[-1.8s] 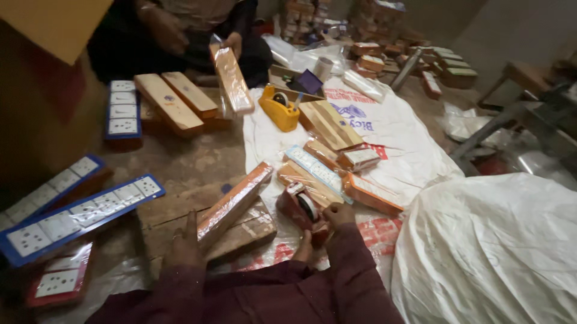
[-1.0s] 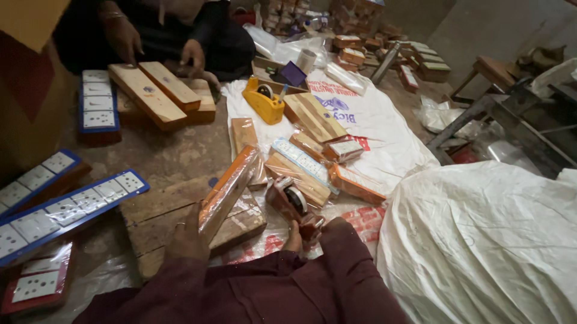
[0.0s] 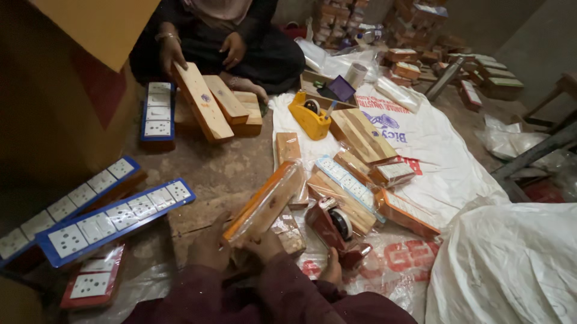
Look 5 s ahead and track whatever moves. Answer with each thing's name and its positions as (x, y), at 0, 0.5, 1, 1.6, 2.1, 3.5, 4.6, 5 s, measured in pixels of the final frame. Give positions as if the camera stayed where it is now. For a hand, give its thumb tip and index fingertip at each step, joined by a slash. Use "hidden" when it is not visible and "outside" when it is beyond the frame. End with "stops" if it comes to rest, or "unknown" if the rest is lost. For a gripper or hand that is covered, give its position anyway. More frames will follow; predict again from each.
blue-faced wooden switchboard in plastic wrap: (263, 203) (244, 219) (262, 208) (259, 213) (248, 225) (275, 212) (270, 219) (272, 216)
left hand: (223, 239)/(227, 209) (200, 264)/(203, 218) (231, 244)/(238, 203) (239, 237)/(239, 197) (262, 251)/(247, 198) (257, 224)/(247, 208) (263, 230)/(265, 224) (280, 241)/(265, 221)
right hand: (240, 241)/(247, 239) (305, 199)/(303, 203) (294, 184)/(291, 186) (251, 190)/(277, 185) (246, 218)/(266, 218) (294, 226)/(300, 199) (289, 217)/(281, 215) (294, 214)/(278, 210)

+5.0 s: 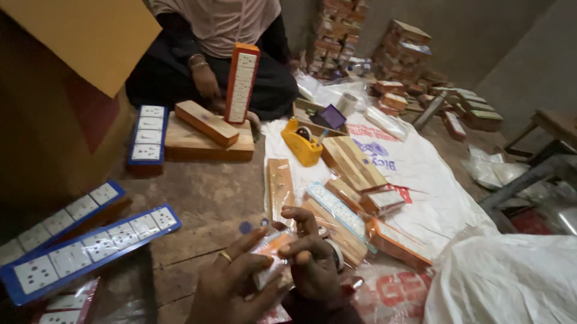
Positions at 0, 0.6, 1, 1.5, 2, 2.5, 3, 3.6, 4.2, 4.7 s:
blue-faced wooden switchboard in plastic wrap: (275, 259) (293, 266) (285, 269) (288, 266) (286, 260) (271, 294) (255, 247) (254, 263) (247, 256) (242, 255)
left hand: (283, 287)/(266, 264) (302, 297)/(299, 289) (293, 296)/(288, 286) (299, 309)/(296, 300) (286, 303)/(285, 293) outside/(287, 258) (269, 284)/(206, 213) (274, 295)/(206, 219) (258, 280)/(208, 212) (253, 274)/(206, 213)
right hand: (300, 259)/(282, 252) (345, 262)/(345, 264) (369, 295)/(370, 297) (335, 285)/(330, 275) (296, 272)/(283, 270) (275, 273)/(285, 244) (276, 277)/(284, 242) (351, 266)/(352, 270) (342, 300)/(344, 301) (344, 311)/(344, 305)

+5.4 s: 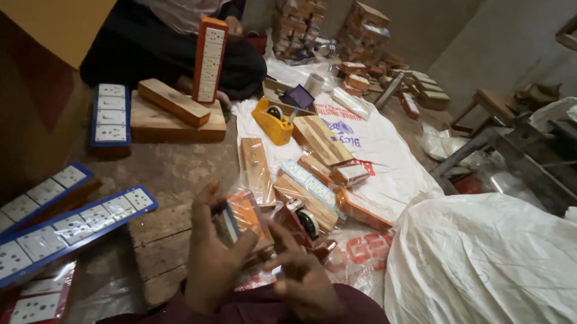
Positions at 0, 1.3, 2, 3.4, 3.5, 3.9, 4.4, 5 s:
blue-faced wooden switchboard in plastic wrap: (243, 225) (264, 254) (257, 244) (232, 236) (235, 238) (233, 238) (238, 238) (250, 237)
left hand: (252, 232)/(217, 184) (254, 226)/(239, 204) (267, 232)/(259, 205) (294, 271)/(308, 253) (294, 273)/(306, 256) (304, 285)/(313, 274) (267, 261)/(269, 219) (249, 253)/(247, 212)
right hand: (280, 287)/(273, 272) (266, 227)/(259, 217) (258, 228)/(258, 218) (322, 266)/(317, 264) (322, 254)/(316, 247) (299, 253)/(299, 268) (286, 251)/(298, 225) (321, 238)/(323, 240)

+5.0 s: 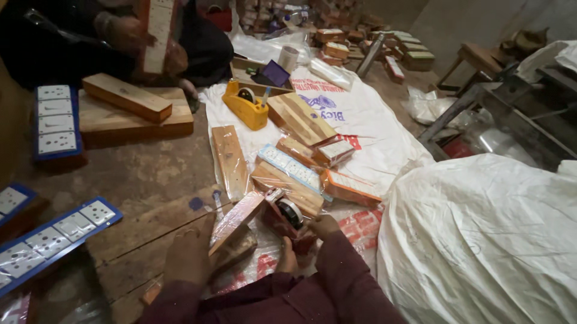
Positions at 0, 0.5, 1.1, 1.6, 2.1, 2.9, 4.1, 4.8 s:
blue-faced wooden switchboard in plastic wrap: (221, 236) (230, 229) (231, 219) (223, 221) (232, 221) (230, 217) (188, 237) (66, 251)
red-faced wooden switchboard with orange sides: (159, 31) (159, 31) (159, 31) (159, 31) (159, 31) (159, 31) (159, 31) (193, 144)
left hand: (222, 253)/(213, 209) (223, 253)/(212, 216) (225, 244)/(200, 204) (213, 271)/(199, 227) (223, 259)/(201, 216) (217, 260)/(196, 235) (251, 265)/(241, 221) (264, 241)/(272, 223)
right hand: (308, 220)/(311, 222) (313, 249)/(314, 248) (224, 235)/(234, 243) (280, 212)/(285, 212) (317, 222)/(320, 227) (217, 253)/(221, 256) (215, 263)/(216, 250) (211, 173)/(226, 140)

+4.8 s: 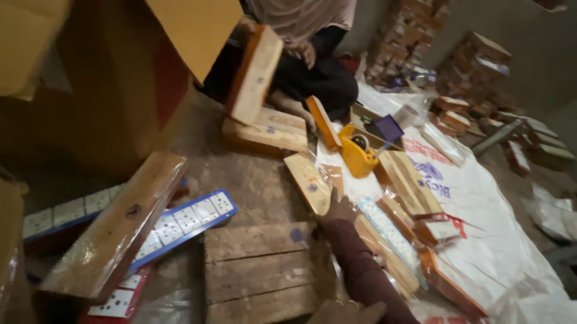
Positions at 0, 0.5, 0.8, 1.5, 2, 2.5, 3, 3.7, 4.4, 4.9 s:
red-faced wooden switchboard with orange sides: (313, 186) (322, 224) (293, 256) (346, 284) (280, 273) (263, 281) (271, 283) (272, 269) (263, 276) (251, 288)
left hand: outside/(380, 307) (315, 265)/(294, 240) (288, 254)/(307, 254) (373, 323)/(366, 271) (298, 303)/(308, 266) (281, 302)/(305, 258) (269, 303)/(283, 267) (194, 272)/(191, 245) (207, 291)/(205, 266) (196, 300)/(195, 272)
right hand: (314, 217)/(338, 190) (345, 269)/(351, 247) outside/(332, 299) outside/(345, 289) (368, 308)/(329, 297) (374, 274)/(368, 279) (368, 270)/(365, 270) (377, 265)/(373, 262) (375, 271)/(372, 270) (367, 275)/(360, 276)

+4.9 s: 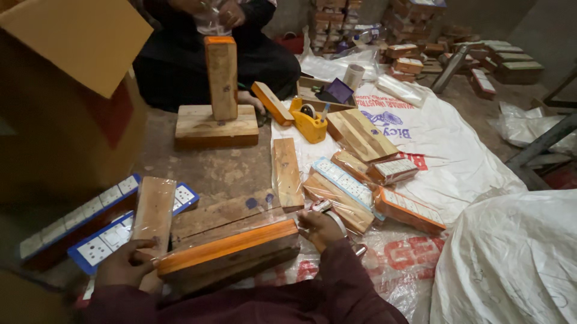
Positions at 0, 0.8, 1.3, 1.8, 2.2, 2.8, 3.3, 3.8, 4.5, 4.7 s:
red-faced wooden switchboard with orange sides: (229, 254) (222, 250) (217, 256) (224, 256) (222, 256) (223, 256) (223, 250) (223, 249) (220, 254) (220, 257)
left hand: (157, 264)/(153, 244) (233, 245)/(237, 217) (233, 243)/(239, 226) (237, 245)/(246, 218) (231, 244)/(245, 216) (232, 246)/(251, 220) (238, 242)/(258, 219) (180, 244)/(188, 213) (245, 243)/(232, 221) (241, 248)/(232, 221)
right hand: (308, 213)/(304, 215) (309, 214)/(303, 212) (270, 245)/(267, 228) (249, 246)/(249, 237) (294, 222)/(292, 215) (251, 249)/(250, 243) (263, 241)/(262, 235) (253, 249)/(250, 241) (244, 272)/(248, 253) (257, 258)/(259, 243)

